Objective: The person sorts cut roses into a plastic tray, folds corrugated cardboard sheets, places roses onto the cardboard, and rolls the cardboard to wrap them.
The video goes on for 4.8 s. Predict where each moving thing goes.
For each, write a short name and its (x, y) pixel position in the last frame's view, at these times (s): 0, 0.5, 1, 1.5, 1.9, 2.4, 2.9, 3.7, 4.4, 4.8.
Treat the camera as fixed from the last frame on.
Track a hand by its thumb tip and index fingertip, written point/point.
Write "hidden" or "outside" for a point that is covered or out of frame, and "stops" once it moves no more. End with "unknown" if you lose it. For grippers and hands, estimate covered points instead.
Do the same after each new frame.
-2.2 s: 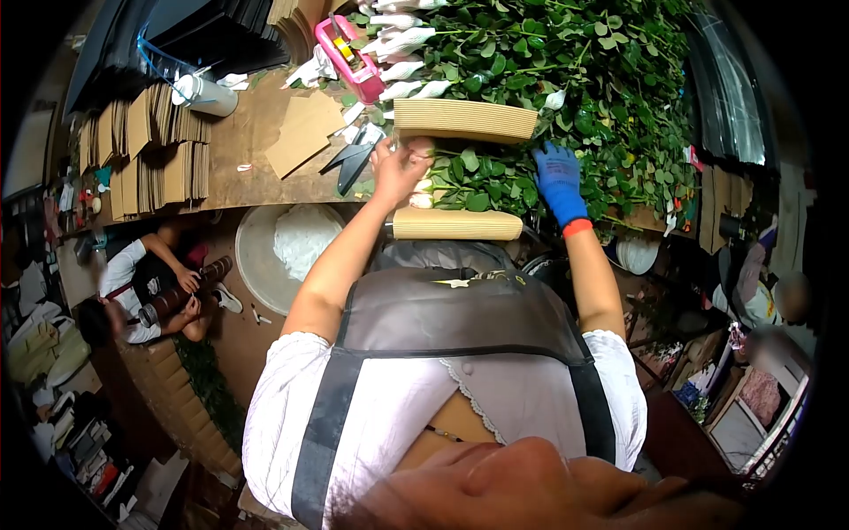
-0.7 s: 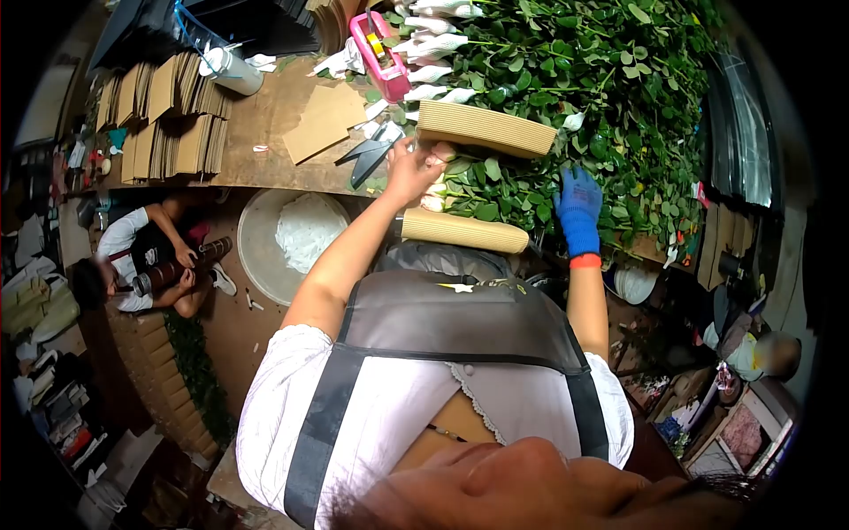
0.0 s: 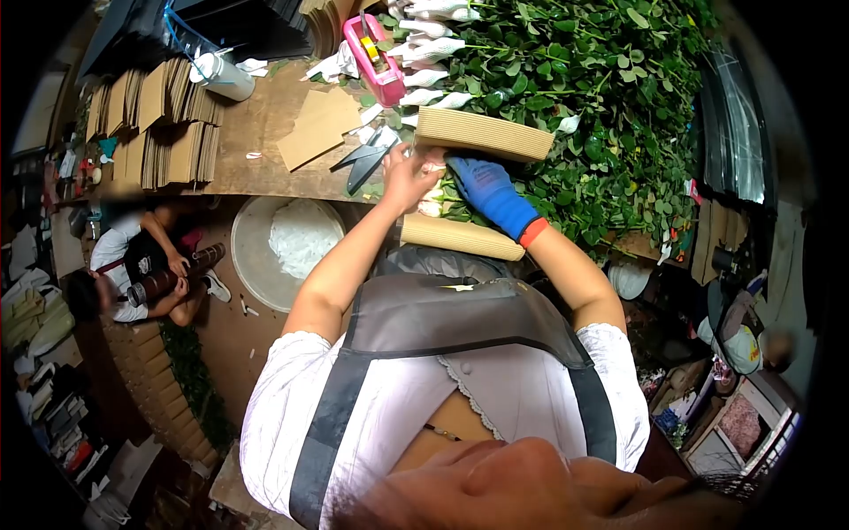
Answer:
long corrugated cardboard sheet: hidden hidden outside outside (558, 40) (489, 103) (489, 99) (480, 111) (476, 119) (469, 117)
small cardboard square: (309, 142) (309, 142) (309, 142) (309, 142) (309, 142) (309, 142) (309, 142) (309, 144) (444, 188) (442, 194)
left hand: (438, 176)/(426, 161) (436, 177)/(428, 164) (344, 86)/(340, 87) outside (416, 179)/(386, 146) (408, 193)/(387, 196) (454, 217)/(466, 169) (455, 208)/(459, 173) (436, 209)/(446, 180) (430, 192)/(441, 182)
right hand: (460, 176)/(453, 160) (456, 169)/(452, 157) (474, 201)/(468, 174) (476, 189)/(477, 156) (525, 161)/(524, 156) (472, 217)/(469, 203) (464, 212)/(454, 192) (314, 141)/(301, 132) (457, 194)/(466, 201) (458, 189)/(469, 192)

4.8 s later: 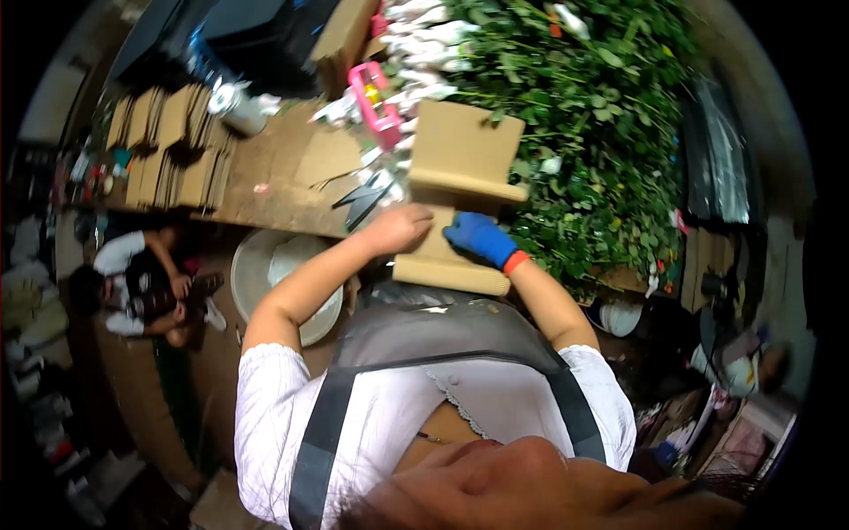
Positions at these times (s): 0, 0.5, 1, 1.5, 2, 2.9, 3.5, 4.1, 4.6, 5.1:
long-stemmed rose: hidden (565, 87) (566, 208) (509, 256) stops
long-stemmed rose: hidden hidden hidden (577, 105) (599, 124) (506, 241) (506, 241) hidden hidden hidden
long-stemmed rose: hidden hidden hidden hidden hidden (490, 169) (529, 238) hidden hidden hidden
long-stemmed rose: hidden hidden hidden hidden hidden hidden hidden (562, 75) (563, 121) (507, 212)
long-stemmed rose: hidden hidden hidden hidden hidden hidden hidden (536, 99) (556, 147) (539, 128)
white foam net sleeve: hidden hidden hidden hidden hidden hidden hidden (419, 58) (441, 159) (439, 157)
white foam net sleeve: hidden hidden hidden hidden hidden hidden hidden (449, 32) (468, 49) (406, 232)
white foam net sleeve: hidden hidden hidden (454, 32) (495, 69) (449, 166) (422, 224) stops
white foam net sleeve: hidden (447, 34) (463, 163) (424, 246) stops
left hand: (421, 230)/(431, 222) (435, 239)/(439, 228) (432, 252)/(436, 218) (430, 257)/(439, 241) (428, 257)/(438, 243) (437, 240)/(434, 228) (435, 240)/(436, 201) (437, 238)/(437, 208) (437, 222)/(437, 215) (426, 222)/(419, 205)
right hand: (447, 229)/(458, 232) (595, 106)/(590, 98) (589, 234)/(587, 217) (624, 136)/(628, 127) (649, 183)/(649, 161) (449, 107)/(438, 101) (557, 266)/(555, 255) (580, 127)/(583, 113) (604, 185)/(605, 167) (572, 221)/(564, 203)

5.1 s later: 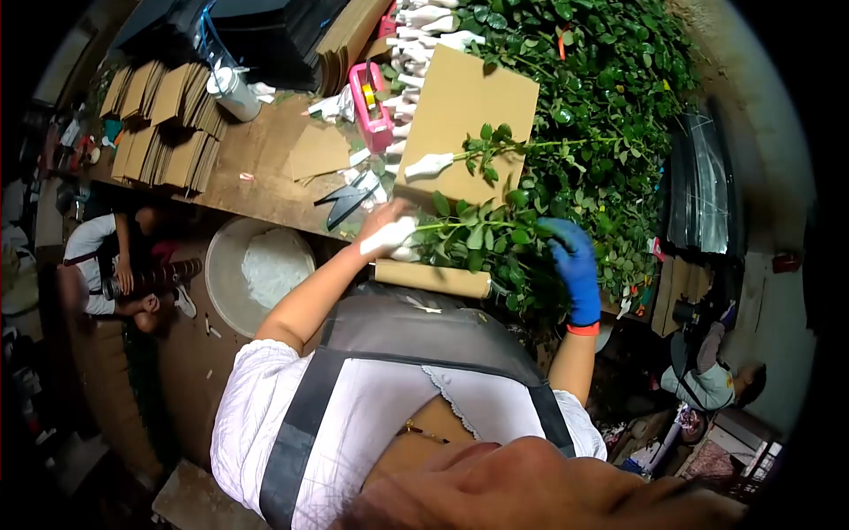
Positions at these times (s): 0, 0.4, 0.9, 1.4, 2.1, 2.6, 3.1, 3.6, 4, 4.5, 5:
long-stemmed rose: (531, 147) (531, 147) (501, 134) (512, 238) (496, 221) hidden hidden hidden hidden hidden hidden
white foam net sleeve: (428, 166) (428, 166) (365, 121) (426, 265) (420, 203) (414, 201) hidden hidden hidden hidden hidden
white foam net sleeve: (389, 236) (414, 220) (416, 214) hidden hidden hidden (399, 207) (383, 211) hidden hidden hidden
white foam net sleeve: hidden hidden hidden hidden hidden hidden hidden (401, 219) (398, 219) (358, 227) hidden
white foam net sleeve: (402, 231) (402, 231) (402, 231) (402, 231) (402, 231) (402, 231) (402, 231) (402, 231) (402, 231) (402, 231) (350, 216)
left hand: (407, 228)/(402, 210) (417, 230)/(419, 209) (417, 228)/(416, 206) (413, 228)/(411, 205) (412, 229)/(400, 200) (389, 196)/(388, 203) (391, 200)/(389, 202) (391, 212)/(381, 219) (393, 217)/(386, 226) (377, 227)/(361, 223) (352, 213)/(346, 218)
right hand: (553, 240)/(547, 222) (535, 250)/(532, 235) (573, 155)/(565, 124) (568, 249)/(559, 227) (436, 217)/(448, 210) (436, 216)/(450, 215) (433, 220)/(448, 218) (426, 229)/(447, 219) (424, 232)/(444, 219) (426, 239)/(439, 233) (424, 245)/(434, 238)

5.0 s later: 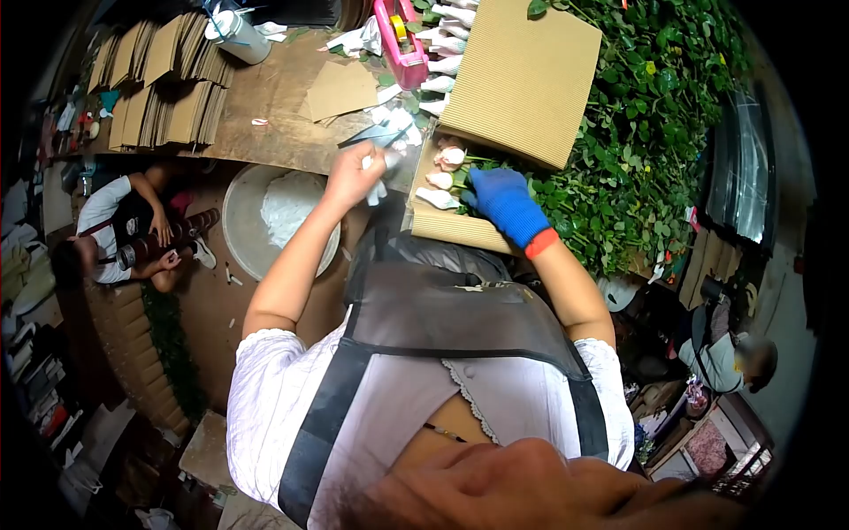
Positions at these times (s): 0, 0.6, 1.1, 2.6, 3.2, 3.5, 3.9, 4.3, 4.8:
long-stemmed rose: hidden hidden hidden (530, 185) (542, 199) (541, 205) (582, 217) (594, 240) (607, 266)
white foam net sleeve: (382, 160) (369, 218) hidden hidden hidden hidden hidden hidden hidden
white foam net sleeve: (438, 197) (413, 194) hidden hidden hidden hidden hidden hidden hidden
left hand: (384, 157)/(377, 163) (389, 185)/(385, 190) (440, 207)/(430, 152) (449, 180)/(439, 165) (445, 180)/(437, 162) (447, 180)/(440, 162) (450, 178)/(440, 164) (448, 178)/(427, 149) (449, 167)/(439, 151)
right hand: (465, 193)/(476, 186) (462, 206)/(466, 204) (455, 203)/(462, 200) (460, 169)/(467, 160) (471, 185)/(468, 173) (455, 200)/(462, 177) (496, 198)/(509, 191) (461, 171)/(465, 154) (463, 169)/(466, 165)

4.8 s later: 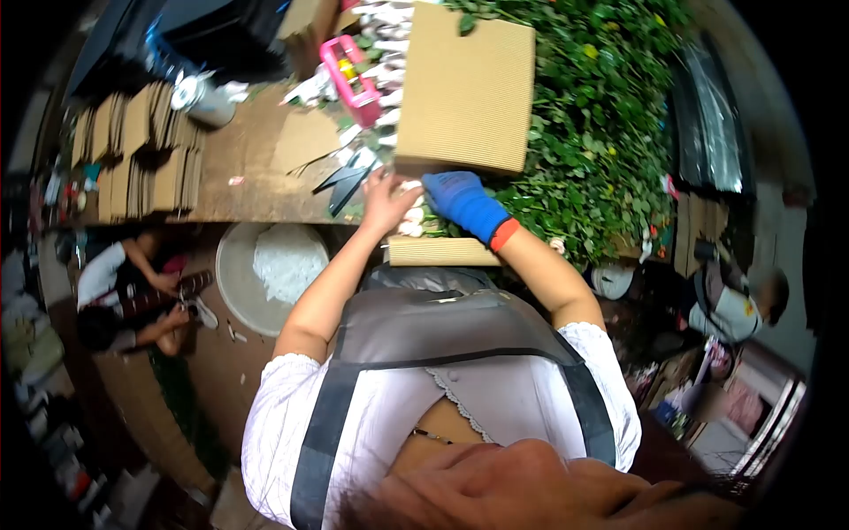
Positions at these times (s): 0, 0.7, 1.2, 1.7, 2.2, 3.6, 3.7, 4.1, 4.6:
long-stemmed rose: hidden hidden (565, 53) (604, 38) (642, 214) (631, 229) (650, 240) (506, 190) (497, 185)
white foam net sleeve: hidden hidden outside outside (597, 307) (599, 338) (642, 362) (620, 374) (620, 374)
right hand: (429, 193)/(431, 189) (538, 221)/(540, 206) (578, 64)/(586, 52) (634, 81)/(642, 68) (669, 204)/(680, 180) (619, 212)/(619, 186) (628, 211)/(629, 185) (569, 208)/(562, 184) (505, 200)/(498, 181)

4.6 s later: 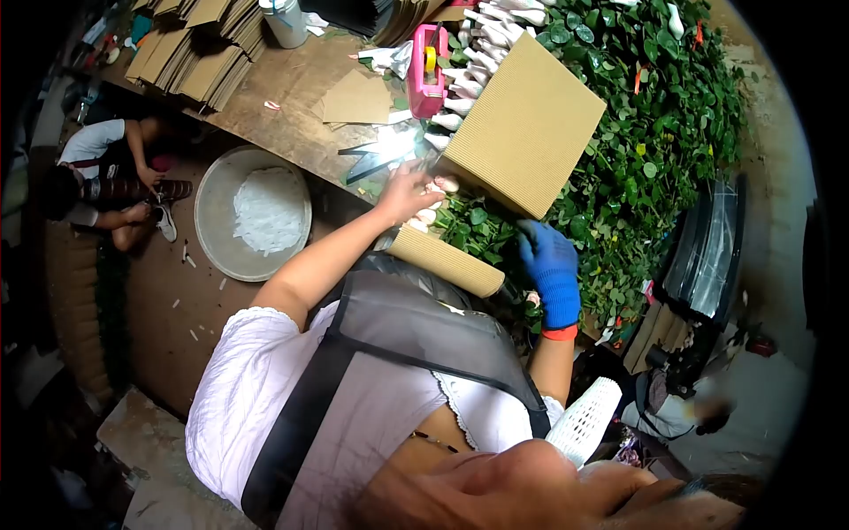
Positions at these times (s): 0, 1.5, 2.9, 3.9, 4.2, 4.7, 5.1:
long corrugated cardboard sheet: (517, 138) (517, 138) (456, 240) (432, 242) (446, 251) (450, 234) (450, 234)
small cardboard square: (356, 101) (356, 101) (356, 101) (354, 101) (440, 198) (429, 205) (437, 210)
left hand: (438, 199)/(428, 185) (435, 199)/(430, 180) (441, 244)/(476, 209) (452, 237)/(473, 203) (443, 234)/(465, 212) (410, 196)/(430, 180) (441, 217)/(441, 211)
right hand: (519, 239)/(520, 221) (443, 216)/(453, 199) (463, 245)/(469, 222) (366, 117)/(357, 98) (443, 204)/(446, 197) (449, 215)/(457, 232) (536, 177)/(538, 163)

